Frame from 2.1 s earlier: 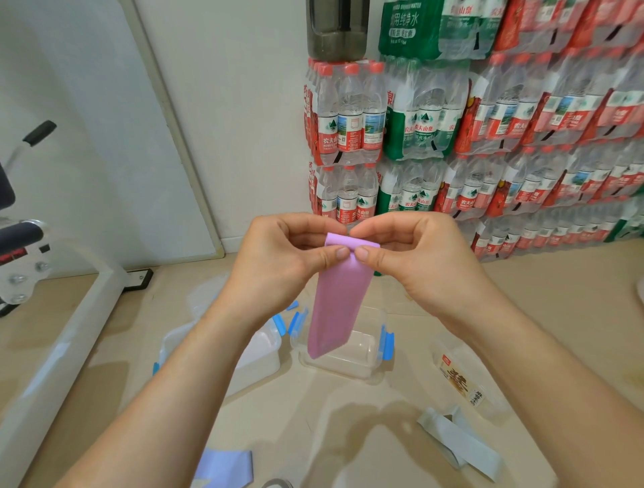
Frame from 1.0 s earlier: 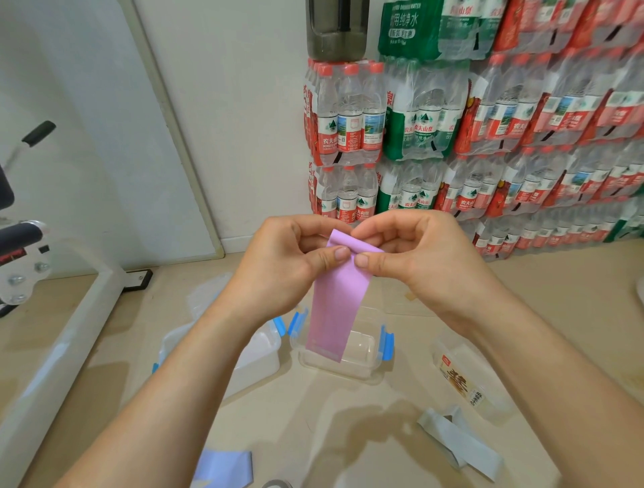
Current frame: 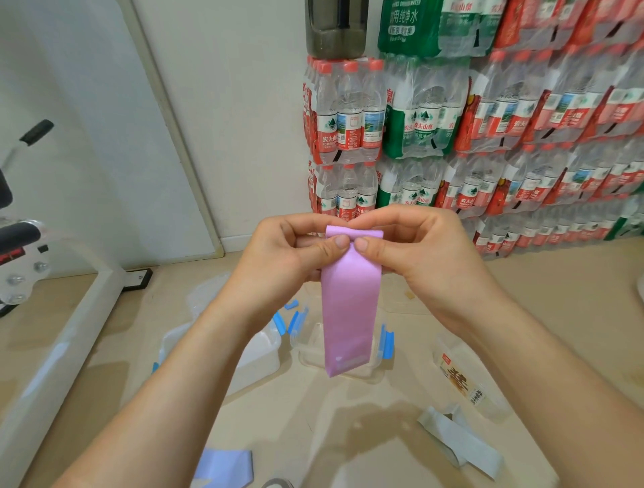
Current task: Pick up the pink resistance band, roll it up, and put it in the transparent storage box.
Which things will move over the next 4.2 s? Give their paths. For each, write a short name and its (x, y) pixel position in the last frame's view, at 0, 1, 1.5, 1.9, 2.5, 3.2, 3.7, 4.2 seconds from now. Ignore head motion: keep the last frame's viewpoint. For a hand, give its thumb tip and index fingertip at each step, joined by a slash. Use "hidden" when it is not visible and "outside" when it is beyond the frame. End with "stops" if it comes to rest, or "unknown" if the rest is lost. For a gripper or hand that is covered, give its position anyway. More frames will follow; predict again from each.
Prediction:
pink resistance band: (351, 297) (364, 286) (363, 301) (365, 305) (359, 289) (350, 287) (350, 291) (353, 273)
left hand: (348, 241)/(357, 232) (357, 246)/(348, 236) (362, 303)/(382, 236) (352, 321)/(376, 251) (354, 246)/(356, 243) (357, 254)/(350, 237) (357, 240)/(348, 234) (360, 236)/(330, 232)
right hand: (355, 244)/(348, 229) (356, 233)/(352, 224) (365, 251)/(354, 211) (350, 268)/(340, 250) (352, 247)/(354, 232) (355, 237)/(349, 235) (359, 238)/(355, 230) (374, 221)/(370, 216)

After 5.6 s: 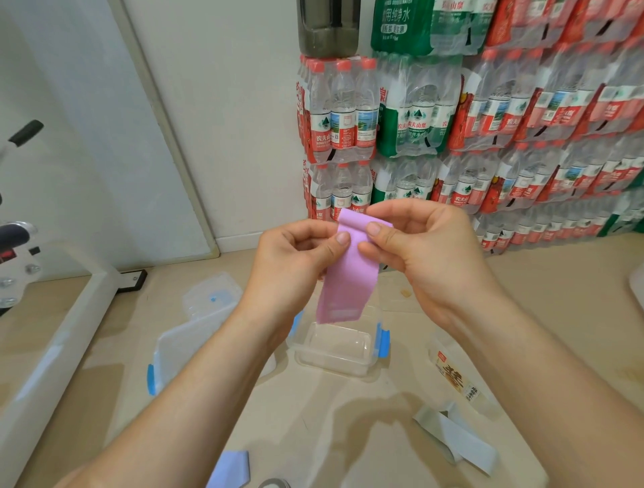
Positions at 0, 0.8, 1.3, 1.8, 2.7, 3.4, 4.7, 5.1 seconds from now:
pink resistance band: (352, 265) (351, 286) (360, 287) (358, 304) (353, 284) (343, 283) (338, 272) (339, 268)
left hand: (348, 237)/(351, 234) (349, 226)/(355, 211) (350, 297)/(371, 227) (343, 314)/(379, 253) (355, 257)/(348, 246) (348, 250)/(347, 235) (347, 255)/(352, 241) (344, 240)/(350, 237)
right hand: (364, 227)/(363, 212) (352, 234)/(336, 230) (357, 247)/(347, 219) (340, 274)/(343, 253) (349, 247)/(350, 241) (348, 246)/(349, 242) (347, 252)/(350, 232) (343, 243)/(344, 235)

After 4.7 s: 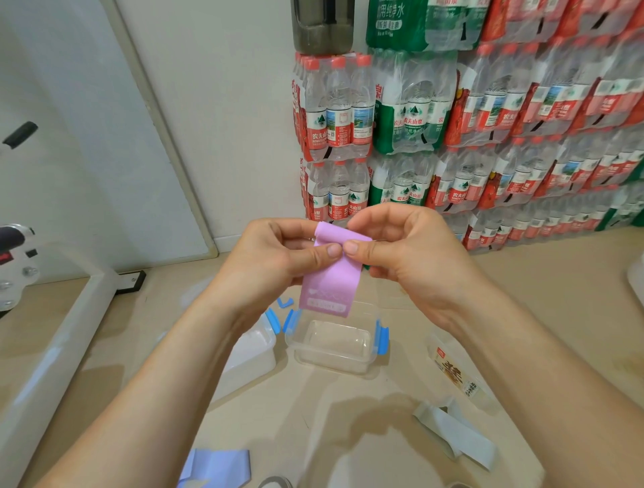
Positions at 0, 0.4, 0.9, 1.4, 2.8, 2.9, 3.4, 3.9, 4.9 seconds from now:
pink resistance band: (333, 270) (334, 265) (332, 264) (330, 264) (374, 277) (373, 281) (354, 263) (354, 274) (349, 248)
left hand: (342, 253)/(347, 239) (339, 238)/(345, 234) (344, 249)/(337, 221) (346, 248)/(342, 228) (363, 306)/(373, 223) (365, 318)/(383, 235) (345, 295)/(354, 227) (340, 298)/(369, 255) (346, 244)/(353, 237)
right hand: (342, 249)/(345, 230) (338, 241)/(338, 232) (349, 239)/(342, 228) (345, 251)/(334, 233) (359, 259)/(353, 226) (361, 264)/(354, 229) (363, 270)/(368, 244) (356, 275)/(351, 240) (345, 254)/(352, 220)

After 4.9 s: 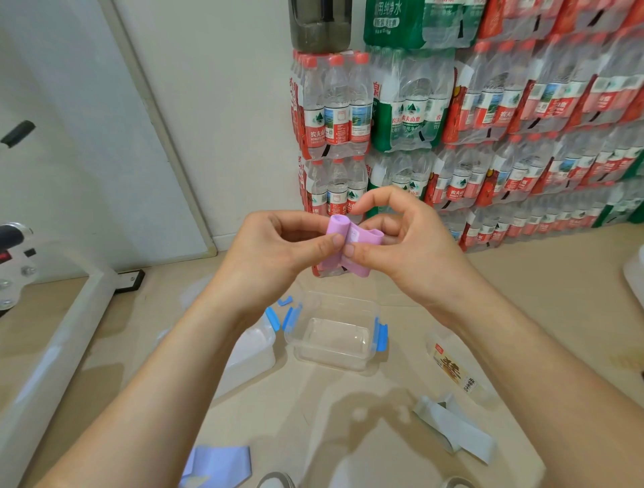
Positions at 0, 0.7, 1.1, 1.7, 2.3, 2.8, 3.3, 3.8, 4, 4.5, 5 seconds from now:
pink resistance band: (347, 244) (337, 235) (335, 236) (331, 241) (338, 224) (337, 236) (347, 208) (311, 264) (335, 286) (337, 312) (329, 335)
transparent storage box with blue latches: (335, 335) (335, 335) (335, 335) (335, 335) (335, 335) (335, 335) (335, 335) (335, 335) (335, 335) (336, 326) (354, 336)
left hand: (345, 240)/(351, 233) (346, 249)/(330, 229) (354, 254)/(332, 234) (343, 265)/(337, 232) (327, 226)/(317, 195) (348, 244)/(339, 178) (332, 224)/(336, 191) (329, 273)/(323, 208) (301, 272)/(309, 264) (293, 328)/(296, 321) (316, 347)/(320, 347)
right hand: (343, 249)/(350, 216) (344, 240)/(329, 224) (334, 237)/(333, 230) (333, 245)/(333, 230) (349, 240)/(347, 220) (327, 262)/(342, 216) (353, 228)/(351, 189) (298, 288)/(282, 225) (324, 286)/(325, 279) (340, 313)/(335, 311) (321, 336)/(323, 340)

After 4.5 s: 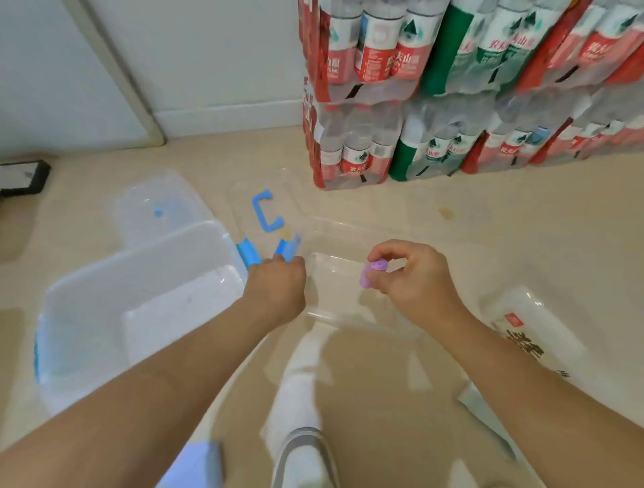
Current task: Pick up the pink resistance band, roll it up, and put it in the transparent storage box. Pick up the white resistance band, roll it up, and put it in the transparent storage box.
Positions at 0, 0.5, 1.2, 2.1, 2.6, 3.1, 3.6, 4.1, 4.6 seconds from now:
pink resistance band: (372, 272) (342, 288) (323, 287) (328, 281) stops
transparent storage box with blue latches: (357, 280) (385, 297) (384, 296) (387, 300) stops
transparent lid with blue handle: (270, 208) (270, 208) (270, 208) (270, 208) (270, 208) (279, 195) (273, 159) (396, 270) (387, 293)
left hand: (287, 283)/(291, 268) (325, 319)/(332, 316) (323, 317)/(331, 315) (307, 288)/(317, 275) (290, 241)/(295, 237) (280, 218)/(285, 215) (205, 165)/(197, 164) (330, 291)/(329, 262) (328, 308)/(314, 281)
right hand: (376, 271)/(370, 270) (330, 290)/(332, 297) (327, 286)/(323, 288) (334, 280)/(335, 274) (352, 221)/(348, 223) (368, 210)/(361, 205) (388, 164)/(391, 160) (476, 235)/(467, 242) (457, 289)/(457, 294)

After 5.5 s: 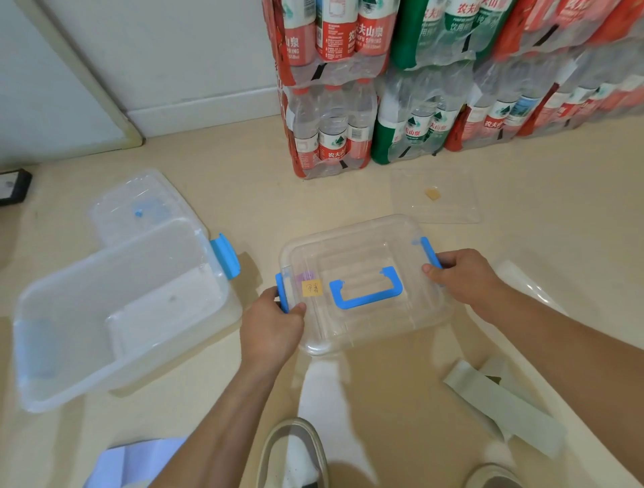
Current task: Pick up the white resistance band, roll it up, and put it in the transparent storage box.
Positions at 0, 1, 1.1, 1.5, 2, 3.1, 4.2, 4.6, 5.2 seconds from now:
transparent lid with blue handle: (363, 282) (358, 269) stops
white resistance band: (504, 407) (504, 407) (504, 407) (504, 407) (490, 446) hidden hidden hidden hidden
left hand: (298, 301)/(293, 289) (312, 234)/(326, 207) (348, 213)/(376, 197) (496, 369)/(497, 376) (458, 442)/(455, 432) unknown
right hand: (422, 265)/(422, 265) (508, 270)/(492, 265) (550, 294)/(529, 290) (549, 408)/(538, 363) (544, 464)/(535, 456) unknown

